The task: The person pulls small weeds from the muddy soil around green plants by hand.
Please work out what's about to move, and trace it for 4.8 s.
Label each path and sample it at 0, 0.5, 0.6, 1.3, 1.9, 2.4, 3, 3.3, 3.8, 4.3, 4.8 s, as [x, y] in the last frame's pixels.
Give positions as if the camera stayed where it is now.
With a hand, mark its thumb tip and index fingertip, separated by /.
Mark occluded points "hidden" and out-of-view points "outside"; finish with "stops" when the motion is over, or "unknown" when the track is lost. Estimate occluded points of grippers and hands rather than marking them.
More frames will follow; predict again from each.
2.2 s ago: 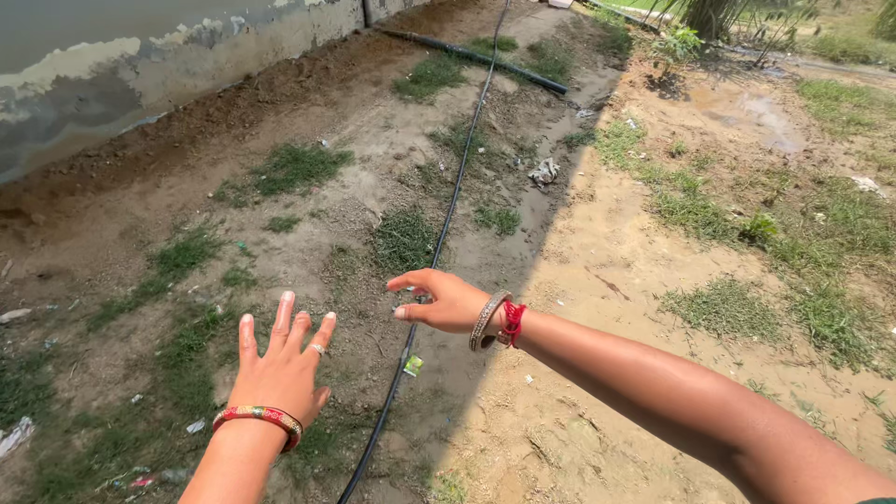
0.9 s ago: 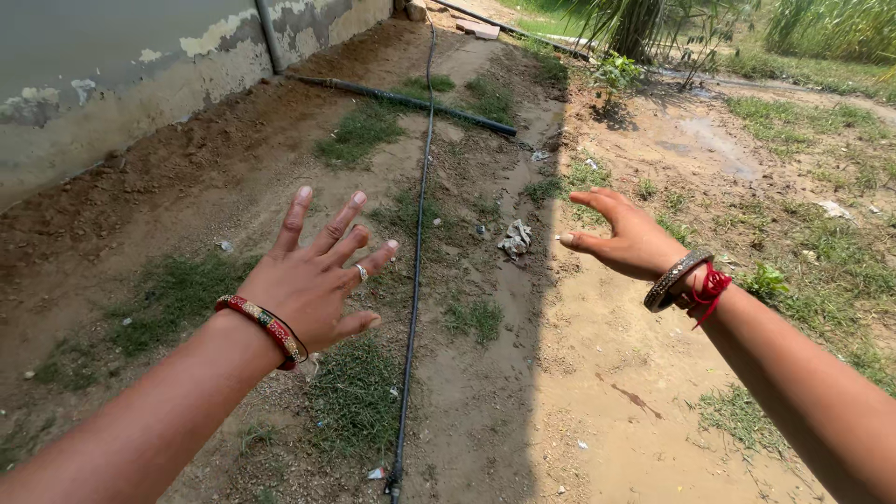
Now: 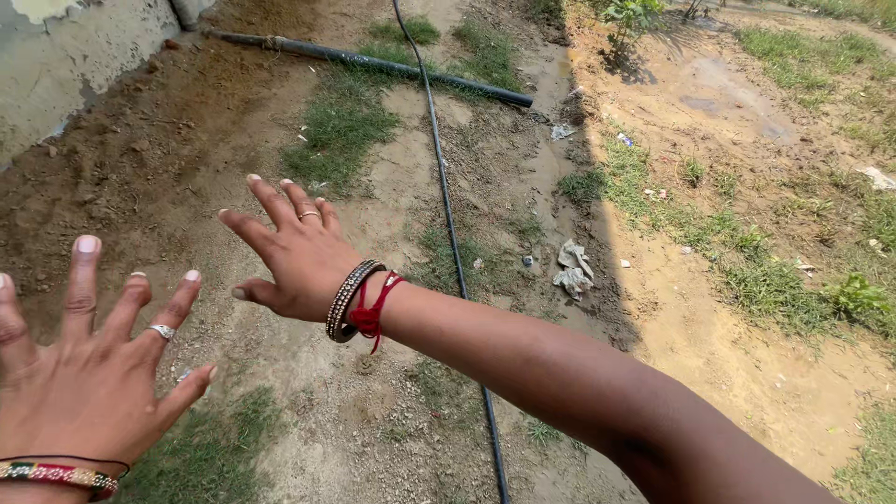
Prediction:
left hand: [204, 375]/[183, 287] [137, 333]/[147, 279] [137, 306]/[152, 257] [300, 60]/[321, 11] outside outside outside outside outside outside outside
right hand: [239, 296]/[226, 212] [223, 227]/[209, 172] [254, 212]/[240, 161] [416, 43]/[437, 8] outside outside outside outside outside outside outside

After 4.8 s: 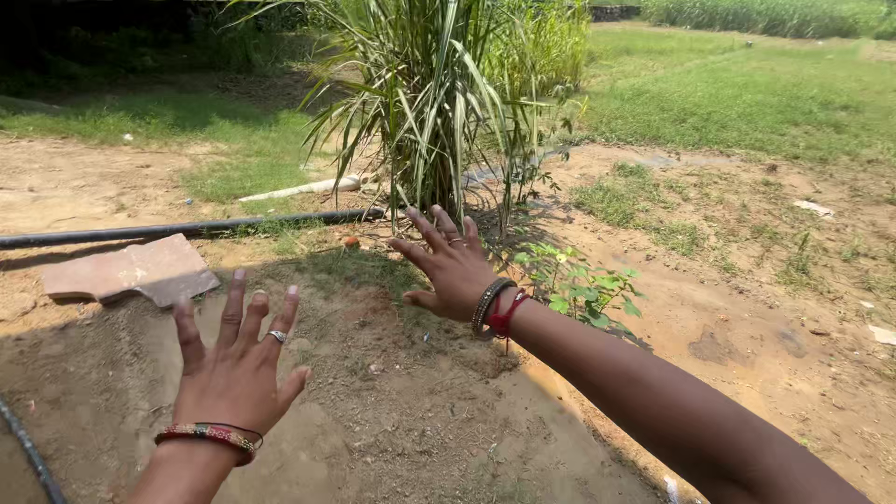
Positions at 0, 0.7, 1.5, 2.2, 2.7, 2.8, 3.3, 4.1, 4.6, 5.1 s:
left hand: [304, 372]/[290, 295] [290, 243]/[303, 194] [256, 184]/[265, 148] [250, 150]/[264, 122] [236, 105]/[248, 73] [233, 101]/[244, 67] [255, 98]/[267, 63] [288, 126]/[308, 95] [357, 131]/[380, 102] [381, 134]/[406, 111]
right hand: [402, 296]/[392, 235] [404, 220]/[416, 179] [340, 161]/[353, 132] [338, 122]/[351, 94] [288, 76]/[304, 50] [277, 74]/[291, 46] [306, 89]/[323, 57] [342, 136]/[377, 112] [400, 137]/[432, 112] [418, 142]/[448, 124]

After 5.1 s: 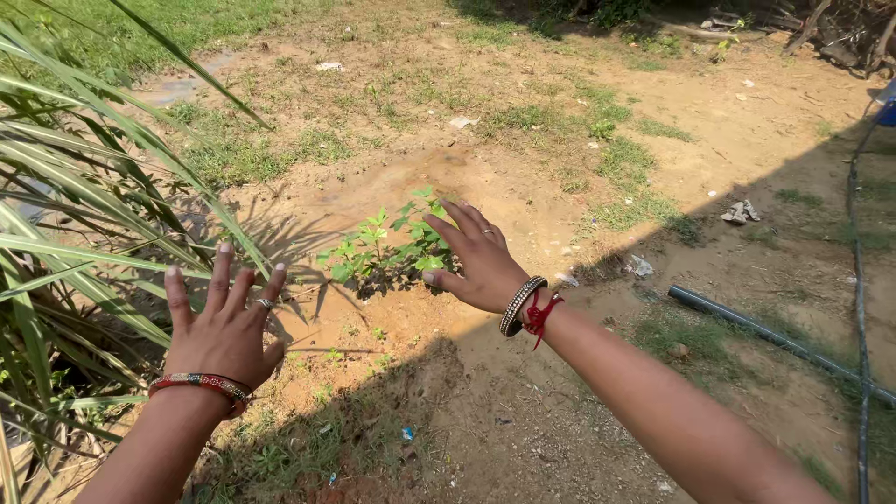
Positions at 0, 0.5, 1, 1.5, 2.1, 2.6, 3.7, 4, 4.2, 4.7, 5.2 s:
left hand: [284, 342]/[279, 265] [245, 278]/[254, 213] [263, 274]/[277, 216] [325, 246]/[327, 192] [369, 258]/[372, 218] [379, 284]/[365, 250] [396, 354]/[394, 334] [373, 383]/[358, 364] [374, 386]/[360, 367] [376, 388]/[367, 374] [376, 392]/[369, 372]
right hand: [426, 275]/[429, 214] [328, 221]/[337, 164] [396, 228]/[410, 188] [401, 228]/[401, 189] [431, 227]/[429, 204] [405, 280]/[405, 259] [393, 370]/[390, 363] [402, 359]/[405, 340] [405, 363]/[407, 347] [399, 373]/[403, 357] [414, 348]/[402, 337]

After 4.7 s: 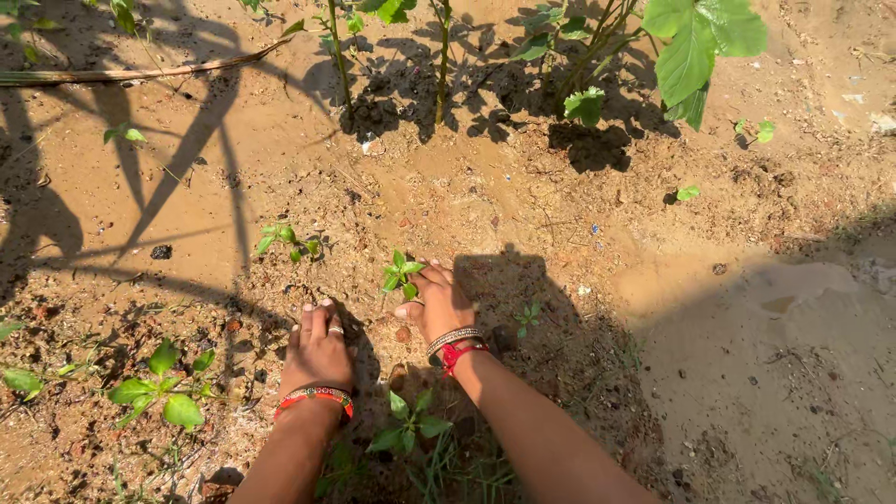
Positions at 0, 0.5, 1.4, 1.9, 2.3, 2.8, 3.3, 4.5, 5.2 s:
left hand: [346, 343]/[330, 305] [345, 355]/[334, 302] [363, 374]/[333, 304] [359, 371]/[336, 300] [359, 370]/[337, 298] [360, 369]/[342, 299] [352, 369]/[340, 303] [338, 369]/[349, 305] [351, 406]/[388, 367]
right hand: [403, 314]/[415, 277] [442, 259]/[417, 226] [448, 300]/[425, 281] [426, 289]/[406, 263] [392, 263]/[342, 256] [421, 260]/[372, 254] [437, 279]/[422, 271] [444, 328]/[419, 305] [439, 368]/[407, 368]

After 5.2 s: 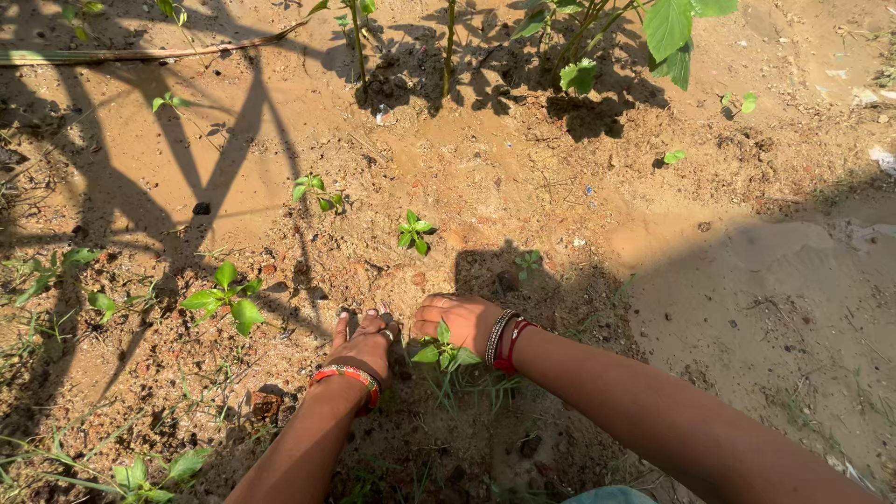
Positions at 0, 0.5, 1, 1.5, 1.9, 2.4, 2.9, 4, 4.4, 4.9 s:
left hand: [362, 359]/[395, 326] [372, 350]/[392, 324] [344, 314]/[348, 293] [331, 287]/[329, 260] [331, 285]/[330, 271] [332, 269]/[333, 264] [341, 269]/[331, 254] [329, 239]/[307, 225] [326, 244]/[317, 245] [332, 257]/[322, 247]
right hand: [443, 326]/[413, 326] [460, 333]/[445, 309] [395, 304]/[362, 269] [354, 301]/[336, 255] [351, 296]/[343, 262] [360, 305]/[352, 269] [367, 255]/[351, 249] [373, 211]/[349, 196] [376, 229]/[344, 207] [389, 222]/[361, 195]

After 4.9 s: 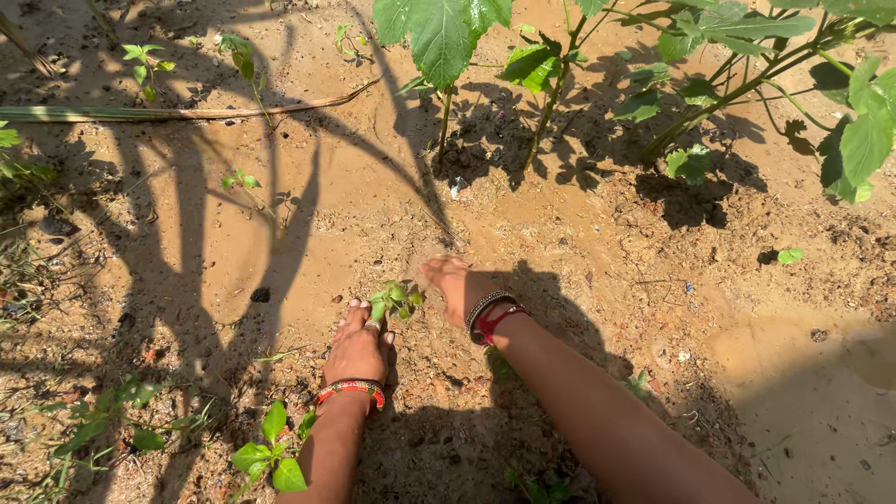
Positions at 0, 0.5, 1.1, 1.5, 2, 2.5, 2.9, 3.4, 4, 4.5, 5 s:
left hand: [387, 334]/[375, 317] [388, 345]/[375, 308] [394, 396]/[386, 351] [296, 493]/[301, 470] [311, 492]/[287, 440] outside/[301, 464] outside/[290, 462] [331, 492]/[307, 456] outside/[310, 449] [320, 501]/[301, 466] outside/[315, 494]
right hand: [459, 304]/[427, 265] [445, 327]/[417, 279] [422, 351]/[389, 313] [330, 396]/[310, 356] [344, 432]/[338, 420] outside/[329, 443] [329, 452]/[274, 412] [327, 476]/[300, 432] outside/[322, 474] [371, 500]/[331, 480] [360, 494]/[349, 486]

